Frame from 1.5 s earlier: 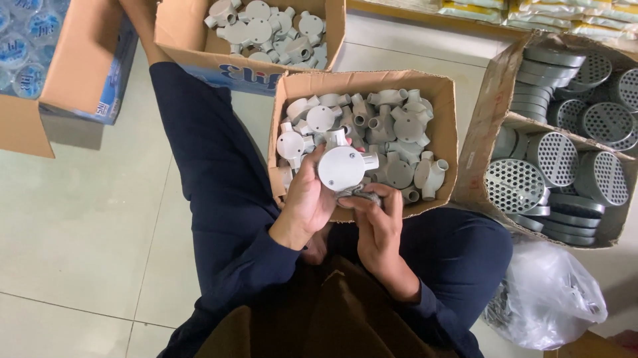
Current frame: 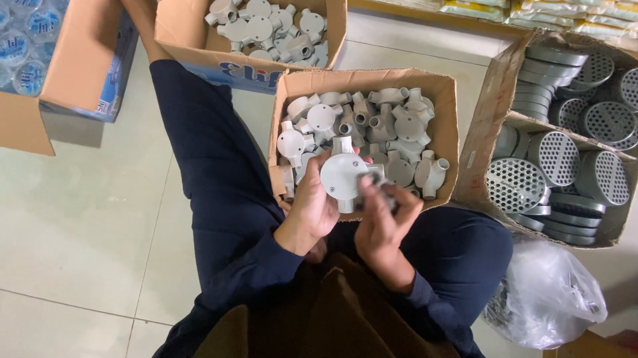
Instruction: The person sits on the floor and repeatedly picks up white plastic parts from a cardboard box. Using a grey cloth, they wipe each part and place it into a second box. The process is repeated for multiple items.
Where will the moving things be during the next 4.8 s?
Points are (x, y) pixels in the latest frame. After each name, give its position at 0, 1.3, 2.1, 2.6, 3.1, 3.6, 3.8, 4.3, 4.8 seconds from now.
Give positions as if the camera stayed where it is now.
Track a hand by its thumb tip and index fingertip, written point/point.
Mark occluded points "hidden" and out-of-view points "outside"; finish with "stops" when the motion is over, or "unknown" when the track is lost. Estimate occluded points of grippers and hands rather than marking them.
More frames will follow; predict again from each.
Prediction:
grey cloth: (382, 189) (343, 193) (384, 172) (384, 191) (379, 203) (371, 185) (392, 196) (396, 181) (368, 196)
white round plastic junction box: (345, 176) (357, 176) (355, 189) (350, 184) (345, 205) (349, 185) (356, 190) (355, 186) (286, 77)
left hand: (326, 152)/(352, 149) (326, 155)/(361, 155) (331, 159)/(358, 164) (344, 166)/(353, 168) (357, 200)/(355, 192) (372, 203)/(351, 170) (366, 193)/(358, 167) (352, 190)/(358, 166) (303, 78)/(283, 75)
right hand: (367, 194)/(362, 182) (336, 207)/(330, 193) (392, 178)/(391, 153) (387, 191)/(397, 186) (384, 190)/(370, 188) (353, 200)/(365, 178) (358, 191)/(372, 175) (393, 178)/(393, 165) (375, 192)/(364, 181)

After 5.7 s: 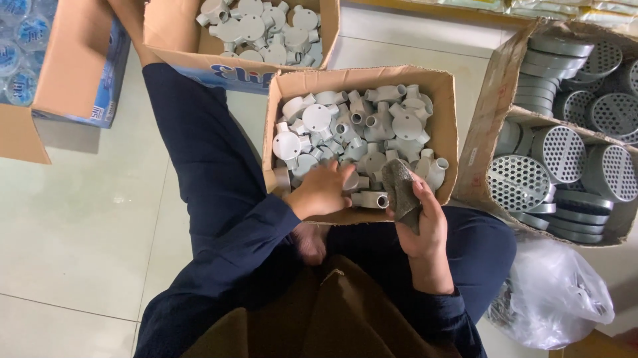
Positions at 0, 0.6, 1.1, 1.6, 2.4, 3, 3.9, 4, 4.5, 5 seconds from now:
grey cloth: (402, 191) (345, 194) (351, 196) (356, 198) (345, 203) (385, 199) (369, 188) (373, 205) (380, 185) (360, 177)
white round plastic junction box: (348, 180) (359, 179) (340, 193) (338, 182) (336, 176) (353, 175) (355, 188) (350, 187) (328, 199) (322, 201)
left hand: (350, 203)/(352, 170) (344, 176)/(356, 170) (331, 163)/(347, 155) (316, 152)/(345, 149) (312, 154)/(341, 145) (320, 169)/(321, 139) (330, 169)/(350, 159) (328, 170)/(353, 157) (320, 186)/(343, 184) (319, 194)/(329, 173)
right hand: (414, 184)/(403, 169) (331, 200)/(329, 184) (340, 186)/(339, 159) (353, 209)/(346, 196) (338, 218)/(330, 203) (378, 178)/(380, 155) (354, 211)/(355, 182) (382, 194)/(381, 171) (400, 169)/(388, 161) (384, 177)/(374, 171)

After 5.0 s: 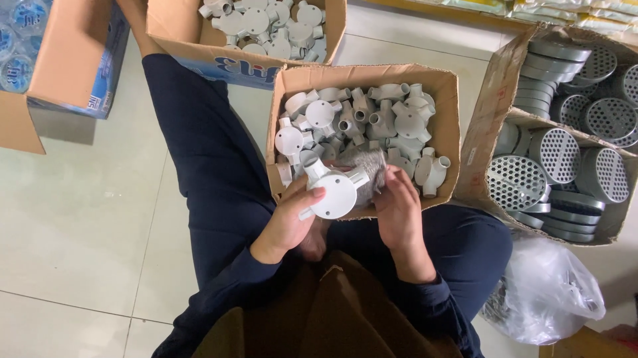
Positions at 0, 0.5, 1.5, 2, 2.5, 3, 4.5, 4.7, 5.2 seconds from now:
grey cloth: (365, 173) (404, 173) (370, 175) (348, 206) (353, 182) (338, 196) (372, 173) (364, 173) (363, 174)
white round plastic junction box: (333, 195) (338, 175) (340, 180) (345, 173) (329, 163) (323, 159) (339, 181) (333, 172) (335, 166)
left hand: (326, 189)/(336, 168) (317, 167)/(312, 159) (336, 174)/(343, 160) (341, 173)/(343, 154) (338, 169)/(334, 143) (316, 148)/(333, 161) (343, 164)/(331, 153) (332, 171)/(325, 159) (342, 172)/(331, 146)
right hand: (388, 174)/(379, 168) (393, 192)/(394, 173) (367, 186)/(377, 158) (356, 187)/(347, 169) (343, 196)/(352, 170) (333, 206)/(322, 192) (364, 169)/(355, 157) (355, 182)/(357, 174) (349, 184)/(349, 168)

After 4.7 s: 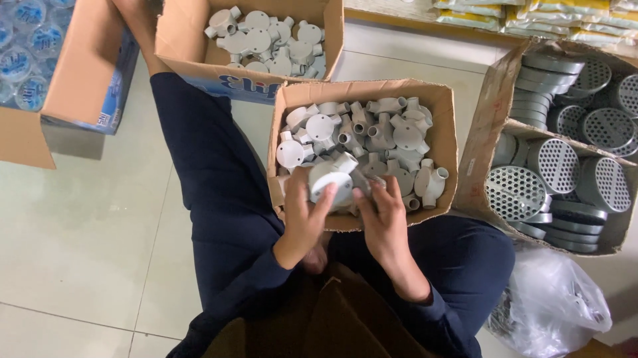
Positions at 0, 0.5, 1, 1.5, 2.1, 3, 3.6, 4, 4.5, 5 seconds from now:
grey cloth: (363, 185) (362, 185) (348, 208) (355, 212) (367, 188) (431, 181) (362, 182) (362, 189) (461, 196) (464, 197)
white round plastic junction box: (331, 184) (334, 179) (347, 180) (335, 178) (334, 186) (267, 59) stops
white round plastic junction box: (430, 182) (430, 182) (430, 182) (430, 182) (430, 182) (430, 182) (430, 182) (430, 182) (427, 181) (412, 183)
left hand: (331, 183)/(324, 172) (341, 184)/(330, 159) (331, 175)/(323, 167) (316, 168)/(335, 169) (323, 169)/(336, 172) (389, 130)/(389, 130) (359, 181)/(353, 171) (359, 192)/(357, 187) (425, 192)/(417, 171) (414, 171)/(416, 161)
right hand: (354, 194)/(356, 186) (348, 196)/(348, 180) (337, 210)/(329, 203) (341, 214)/(330, 208) (364, 201)/(348, 179) (450, 171)/(429, 164) (391, 188)/(396, 184) (371, 182)/(359, 170) (456, 191)/(454, 187) (488, 189)/(460, 181)

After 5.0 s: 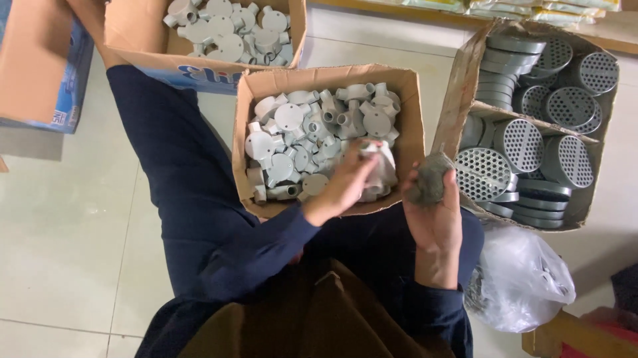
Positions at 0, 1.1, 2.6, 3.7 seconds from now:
grey cloth: (430, 179) (300, 188) (326, 167) hidden
white round plastic junction box: (378, 167) (298, 171) (310, 189) (315, 185)
left hand: (378, 155)/(382, 145) (271, 161)/(297, 161) (296, 153)/(322, 148) (295, 154)/(315, 152)
right hand: (452, 170)/(426, 163) (295, 206)/(292, 183) (318, 179)/(318, 175) (340, 183)/(322, 175)

